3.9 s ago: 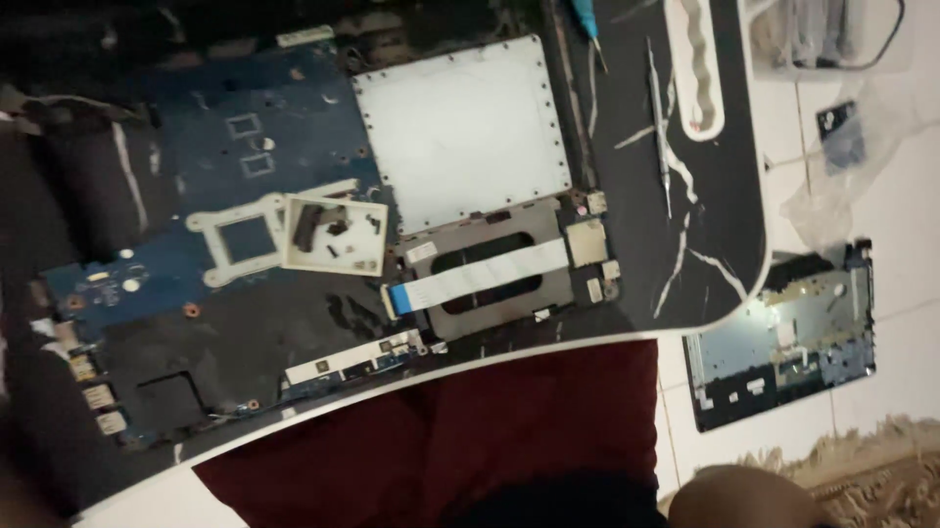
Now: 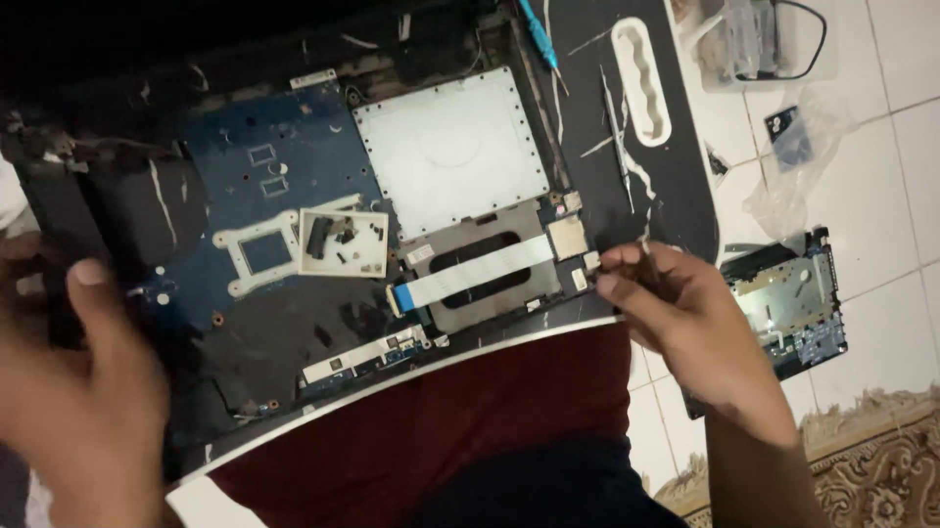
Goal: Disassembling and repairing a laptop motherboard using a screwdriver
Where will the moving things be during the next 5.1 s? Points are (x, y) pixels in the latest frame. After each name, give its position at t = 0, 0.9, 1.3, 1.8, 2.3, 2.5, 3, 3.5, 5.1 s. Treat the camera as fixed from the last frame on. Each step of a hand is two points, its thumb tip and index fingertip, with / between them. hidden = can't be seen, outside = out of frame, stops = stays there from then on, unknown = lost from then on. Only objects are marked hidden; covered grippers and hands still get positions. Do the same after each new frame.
dark metal precision screwdriver: (646, 257) (629, 286) (641, 289) (633, 298) (651, 271) (668, 257) (712, 218) (744, 195) (750, 32)
left hand: (79, 270)/(45, 249) (70, 278)/(47, 253) (70, 282)/(44, 254) (67, 279)/(45, 255) (260, 259)/(230, 275) (549, 327)/(591, 247) (568, 289)/(594, 240) (566, 307)/(587, 238) (531, 210)/(503, 93)
right hand: (603, 280)/(600, 268) (612, 291)/(605, 288) (616, 293)/(615, 295) (610, 297)/(600, 274) (622, 272)/(610, 314) (645, 261)/(614, 279) (714, 215)/(655, 224) (747, 203)/(696, 200) (641, 123)/(647, 16)

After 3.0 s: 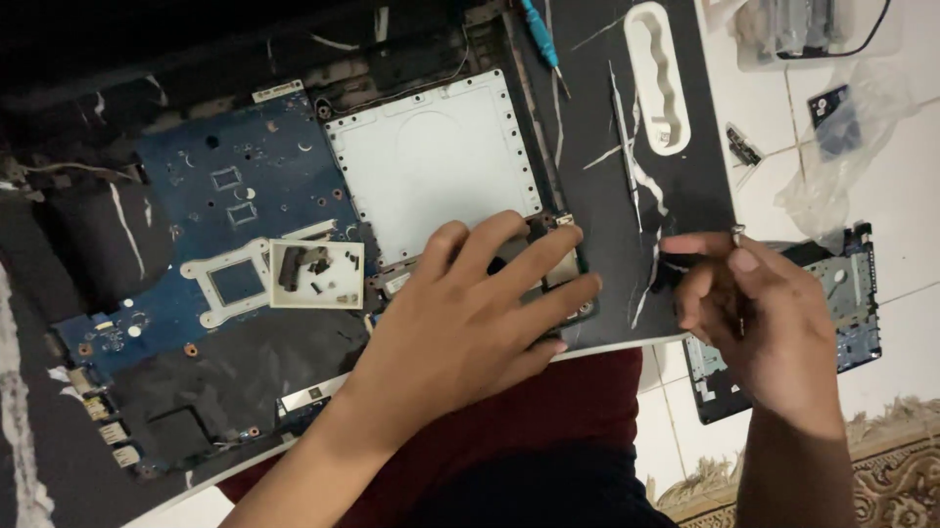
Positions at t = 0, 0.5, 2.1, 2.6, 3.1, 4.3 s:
dark metal precision screwdriver: (730, 252) (769, 231) (783, 61) hidden hidden (711, 339)
small clear plastic screw box: hidden hidden (619, 91) (568, 433) (620, 401) (436, 401)
small black clump of screws: hidden hidden (643, 94) (611, 426) (638, 406) (496, 393)
left hand: (561, 329)/(590, 283) (560, 347)/(583, 280) (510, 265)/(480, 130) (584, 467)/(549, 290) (578, 490)/(527, 323) (514, 461)/(446, 305)
right hand: (732, 252)/(667, 252) (772, 242)/(713, 230) (645, 161)/(656, 37) unknown

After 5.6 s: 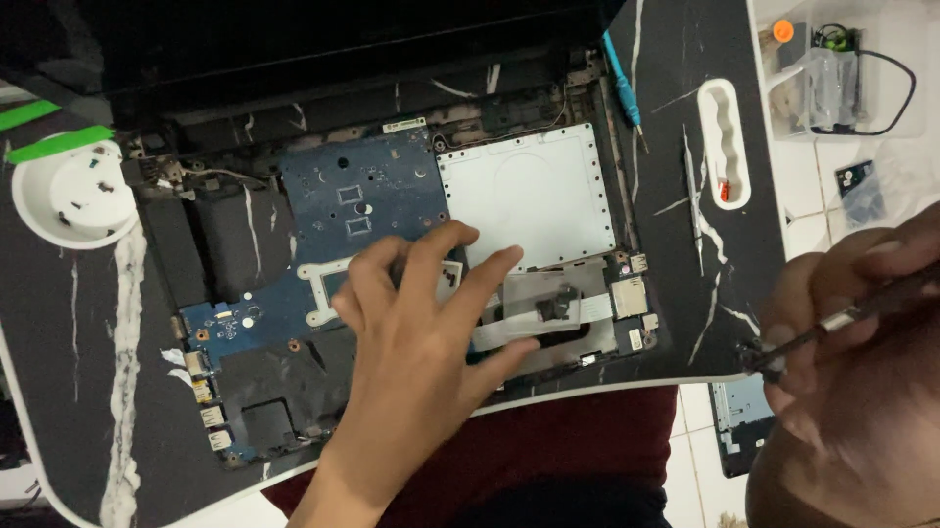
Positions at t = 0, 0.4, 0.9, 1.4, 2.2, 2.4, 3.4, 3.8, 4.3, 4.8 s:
dark metal precision screwdriver: (844, 318) (832, 337) (865, 398) (891, 395) hidden hidden hidden (819, 437) (855, 370) (830, 318)
small black clump of screws: (758, 359) (741, 382) (766, 434) (767, 441) (782, 454) (755, 442) (690, 394) (677, 393) (564, 328) (521, 300)
left hand: (528, 344)/(509, 256) (770, 445)/(751, 329) (784, 466)/(771, 383) (765, 457)/(752, 381) (777, 448)/(767, 392) (771, 448)/(761, 392) (662, 389)/(685, 376) (658, 412)/(662, 377) (570, 347)/(572, 319) (522, 313)/(521, 288)
right hand: outside/(886, 272) (928, 294)/(883, 283) (913, 334)/(882, 368) (862, 469)/(909, 398) outside/(922, 404) outside/(912, 390) (727, 437)/(733, 383) (705, 429)/(727, 386) (757, 332)/(757, 321) (726, 304)/(724, 299)

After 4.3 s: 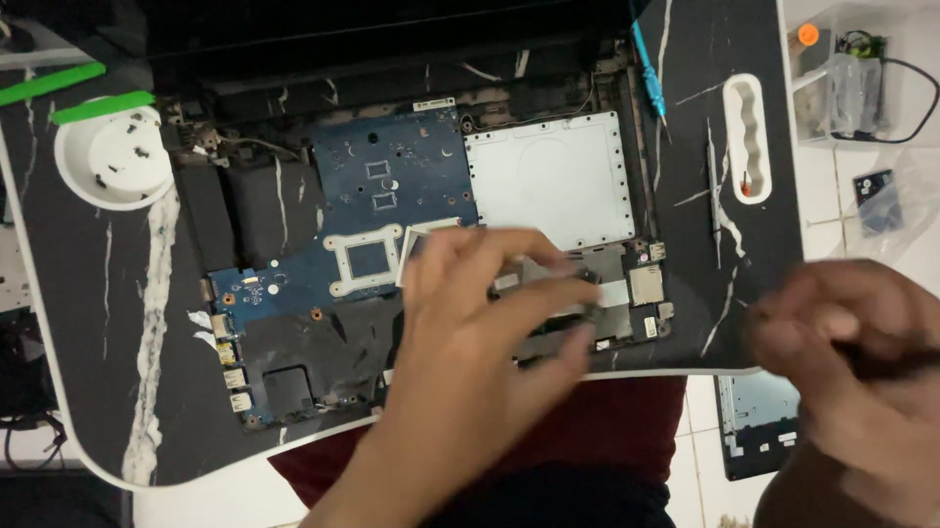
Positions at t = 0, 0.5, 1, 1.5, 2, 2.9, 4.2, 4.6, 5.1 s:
dark metal precision screwdriver: (874, 367) (848, 318) (846, 323) (831, 337) (792, 474) (795, 448) (832, 393) (792, 343) (787, 353)
small black clump of screws: (585, 311) (540, 285) stops
left hand: (592, 327)/(595, 300) (542, 296)/(541, 271) (543, 313)/(555, 253) (563, 326)/(547, 271) (663, 419)/(669, 397) (680, 454)/(675, 437) (711, 381)/(688, 371) (680, 316)/(678, 324) (690, 338)/(680, 325)
right hand: (775, 326)/(776, 316) (743, 301)/(742, 296) (730, 300)/(732, 296) (719, 313)/(719, 302) (677, 421)/(675, 411) (886, 438)/(818, 426) (775, 379)/(871, 394) (748, 343)/(800, 301) (742, 346)/(795, 310)

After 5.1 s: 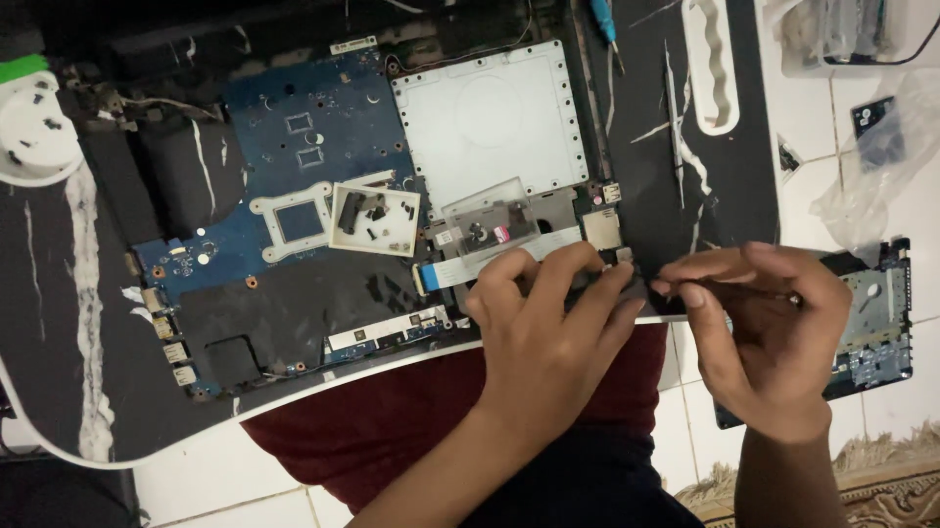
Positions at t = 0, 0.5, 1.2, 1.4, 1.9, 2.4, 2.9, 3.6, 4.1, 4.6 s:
dark metal precision screwdriver: (737, 290) (733, 292) (731, 289) (729, 280) (733, 251) (724, 245) (718, 243) (713, 256) (718, 261) (718, 270)
left hand: (638, 282)/(624, 269) (626, 290)/(613, 271) (533, 300)/(488, 284) (521, 304)/(471, 288) (529, 312)/(475, 295) (608, 251)/(615, 249) (597, 272)/(599, 245) (585, 274)/(575, 272) (596, 274)/(586, 246) (598, 286)/(595, 236)
right hand: (694, 287)/(742, 243) (690, 288)/(736, 252) (692, 287)/(751, 255) (700, 275)/(766, 234) (712, 242)/(772, 207) (708, 240)/(766, 198) (700, 238)/(749, 198) (690, 246)/(750, 218) (695, 250)/(756, 227) (695, 257)/(751, 232)

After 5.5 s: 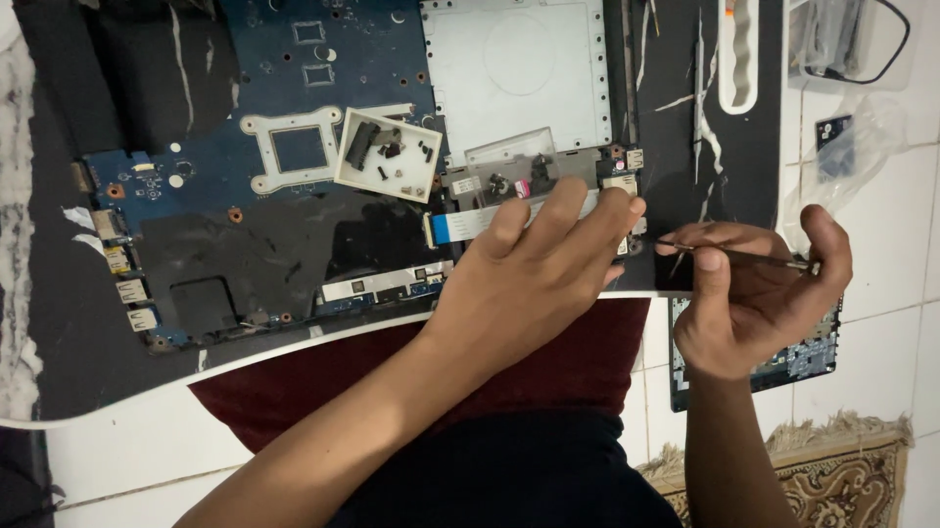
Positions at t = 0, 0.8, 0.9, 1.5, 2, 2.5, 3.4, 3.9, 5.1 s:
dark metal precision screwdriver: (742, 255) (736, 257) (735, 257) (719, 260) (716, 262) (710, 254) stops
left hand: (621, 246)/(614, 201) (618, 247)/(613, 201) (619, 245)/(612, 199) (629, 225)/(592, 225) (630, 229)/(597, 223) (627, 227)/(595, 227) (622, 228)/(593, 224) (614, 225)/(604, 213) (583, 227)/(582, 234)
right hand: (716, 241)/(810, 214) (709, 250)/(826, 214) (705, 252)/(825, 219) (688, 256)/(794, 234) (681, 260)/(775, 249) (686, 257)/(770, 245) (696, 256)/(766, 238) (682, 253)/(765, 244) (696, 257)/(747, 245)

